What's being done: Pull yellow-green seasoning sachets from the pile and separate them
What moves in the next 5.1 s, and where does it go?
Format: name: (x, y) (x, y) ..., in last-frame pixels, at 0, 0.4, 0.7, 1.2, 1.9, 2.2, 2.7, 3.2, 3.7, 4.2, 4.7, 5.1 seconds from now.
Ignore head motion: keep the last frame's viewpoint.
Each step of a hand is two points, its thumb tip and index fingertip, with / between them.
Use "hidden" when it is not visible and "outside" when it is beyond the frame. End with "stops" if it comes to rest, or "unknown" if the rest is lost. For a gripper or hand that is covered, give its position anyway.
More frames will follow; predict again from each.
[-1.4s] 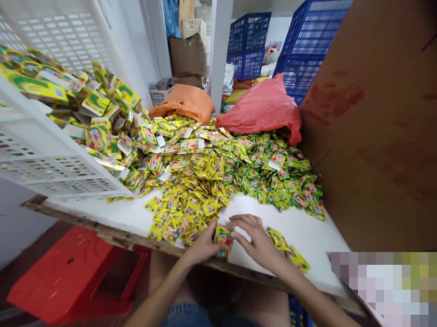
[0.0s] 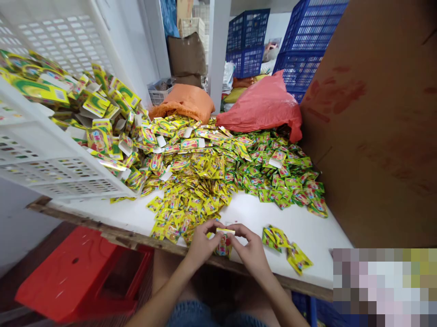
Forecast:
small yellow-green carton: hidden hidden hidden hidden (224, 236) (214, 245) (209, 243) (208, 243) (219, 248) (239, 259) (234, 267) (234, 264)
green seasoning sachet: (272, 239) (272, 239) (272, 239) (272, 239) (272, 239) (272, 239) (272, 239) (272, 239) (272, 238) (263, 239) (243, 246) (241, 245)
yellow seasoning sachet: hidden hidden hidden hidden (283, 232) (283, 234) (291, 227) stops
left hand: (223, 233)/(226, 230) (222, 231)/(225, 229) (204, 223)/(205, 212) (167, 180)/(166, 172) (228, 242)/(222, 219) (223, 236)/(222, 230) (217, 234)/(216, 226) (217, 234)/(216, 226) (231, 239)/(232, 236) (256, 250)/(255, 237) (257, 266)/(251, 250) (257, 265)/(250, 246)

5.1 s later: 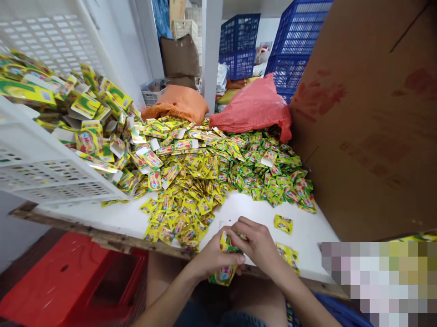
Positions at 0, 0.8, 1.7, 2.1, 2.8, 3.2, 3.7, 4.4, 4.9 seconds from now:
small yellow-green carton: (226, 262) (224, 240) (219, 241) (219, 240) hidden hidden hidden hidden hidden
small yellow-green carton: hidden hidden hidden hidden hidden (173, 169) (211, 237) (199, 237) (206, 240)
green seasoning sachet: hidden hidden hidden hidden hidden hidden hidden (292, 197) (290, 211)
left hand: (247, 261)/(241, 243) (230, 242)/(222, 217) (219, 231)/(224, 230) (221, 226)/(224, 228) (192, 198)/(195, 190) (179, 179)/(171, 167) (215, 230)/(213, 212) (210, 231)/(207, 223) (216, 232)/(214, 226)
right hand: (227, 230)/(233, 241) (234, 237)/(235, 229) (226, 233)/(223, 231) (228, 229)/(225, 229) unknown

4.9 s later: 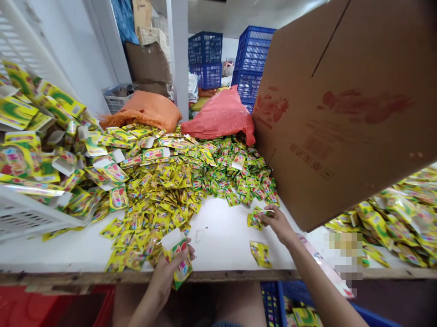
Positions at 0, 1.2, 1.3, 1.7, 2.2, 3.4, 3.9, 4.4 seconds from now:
small yellow-green carton: (179, 258) (187, 263) (189, 263) (198, 278) (196, 277) (205, 250) (201, 253) (199, 254)
yellow seasoning sachet: (255, 222) (252, 238) (253, 237) (206, 244) (203, 257) hidden hidden hidden
green seasoning sachet: (259, 210) (252, 235) (254, 234) (210, 240) (208, 252) hidden hidden hidden
left hand: (189, 247)/(188, 240) (201, 251)/(200, 245) (202, 253)/(201, 249) (218, 271)/(214, 263) (215, 277)/(215, 269) (211, 245)/(202, 224) (205, 244)/(203, 241) (200, 242)/(203, 241)
right hand: (258, 212)/(260, 211) (256, 243)/(254, 235) (254, 242)/(251, 235) (204, 245)/(201, 237) (209, 257)/(207, 240) (213, 243)/(212, 237) (211, 241)/(208, 239) (207, 242)/(204, 240)

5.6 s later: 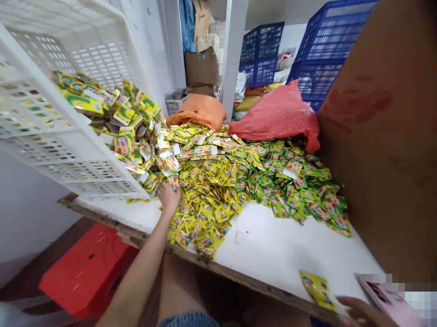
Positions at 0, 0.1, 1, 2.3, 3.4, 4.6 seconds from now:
small yellow-green carton: (173, 183) (173, 182) (210, 233) (252, 276) (246, 271) (246, 267)
yellow seasoning sachet: (318, 290) (318, 290) (318, 290) (258, 269) (254, 247) (251, 247)
green seasoning sachet: hidden hidden (294, 225) (262, 268) (259, 243) (254, 242)
left hand: (182, 187)/(173, 182) (179, 186)/(169, 180) (211, 232)/(212, 222) (273, 292)/(267, 283) (266, 281)/(262, 271) (263, 275)/(260, 266)

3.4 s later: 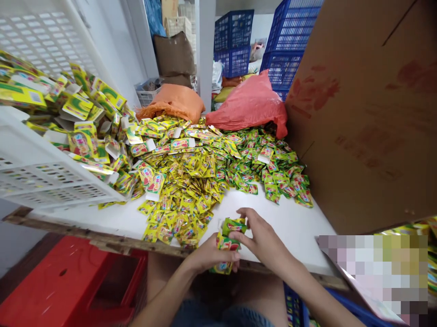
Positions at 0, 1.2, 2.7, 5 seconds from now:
small yellow-green carton: (225, 254) (226, 251) (214, 238) hidden
left hand: (242, 260)/(240, 250) (240, 255)/(239, 247) (213, 233)/(217, 228) (156, 190)/(151, 187)
right hand: (235, 232)/(235, 218) (233, 224)/(233, 222) (219, 234)/(215, 229) (270, 263)/(268, 252)

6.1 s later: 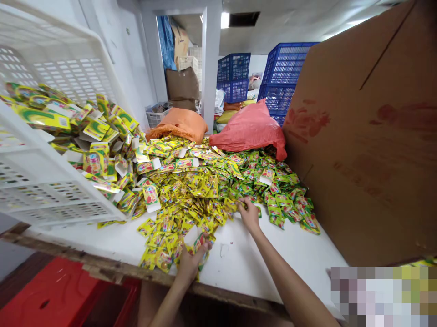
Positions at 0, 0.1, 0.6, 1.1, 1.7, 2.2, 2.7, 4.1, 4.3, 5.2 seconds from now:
small yellow-green carton: (197, 245) (197, 244) (206, 245) (206, 252) (206, 253) (222, 254) (237, 278) (233, 269) stops
yellow seasoning sachet: (232, 208) (240, 214) (279, 283) stops
yellow seasoning sachet: hidden hidden (268, 232) (270, 235) (264, 240) (264, 245) (258, 258) (234, 256) hidden hidden
green seasoning sachet: hidden hidden (248, 242) (248, 242) (248, 242) (248, 242) (252, 266) (238, 260) hidden hidden
left hand: (207, 243)/(206, 236) (208, 243)/(207, 235) (215, 245)/(214, 238) (216, 251)/(214, 243) (216, 253)/(215, 246) (233, 262)/(232, 247) (247, 274)/(249, 260) (243, 279)/(242, 257) (241, 279)/(238, 251) (230, 261)/(235, 257)
right hand: (238, 203)/(236, 203) (246, 208)/(244, 213) (272, 226)/(272, 232) (273, 228)/(274, 229) (271, 239)/(269, 235) (264, 240)/(268, 241) (255, 250)/(258, 250) (237, 252)/(237, 255) (234, 255)/(236, 265) (237, 261)/(233, 256)

